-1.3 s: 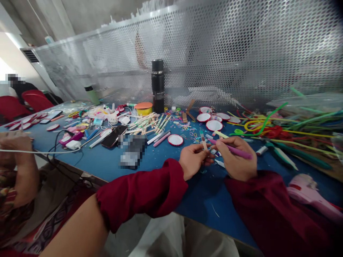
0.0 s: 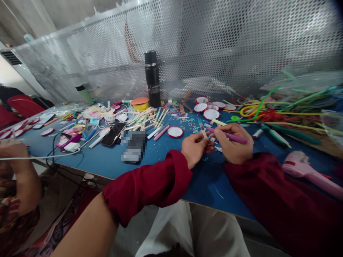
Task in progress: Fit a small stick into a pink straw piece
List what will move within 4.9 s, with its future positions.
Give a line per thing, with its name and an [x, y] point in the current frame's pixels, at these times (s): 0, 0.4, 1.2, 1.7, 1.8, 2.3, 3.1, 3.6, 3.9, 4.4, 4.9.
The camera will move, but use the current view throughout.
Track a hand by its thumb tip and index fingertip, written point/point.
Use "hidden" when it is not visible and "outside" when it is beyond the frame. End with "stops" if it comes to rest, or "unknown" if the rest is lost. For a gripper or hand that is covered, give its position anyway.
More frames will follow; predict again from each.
pink marker pen: [229, 136] [227, 138] [229, 138] [228, 138] [229, 138] [230, 139] [228, 140] [228, 141] stops
left hand: [212, 138]/[214, 133] [212, 137]/[216, 135] [211, 140]/[216, 135] [211, 139]/[215, 136] [212, 138]/[216, 136] [215, 138]/[216, 138] [214, 139]/[218, 139] [216, 140]/[218, 142] stops
right hand: [216, 129]/[217, 131] [213, 131]/[215, 132] [216, 131]/[216, 132] [215, 131]/[216, 132] [215, 131]/[217, 131] [216, 131]/[216, 133] [215, 133]/[216, 134] stops

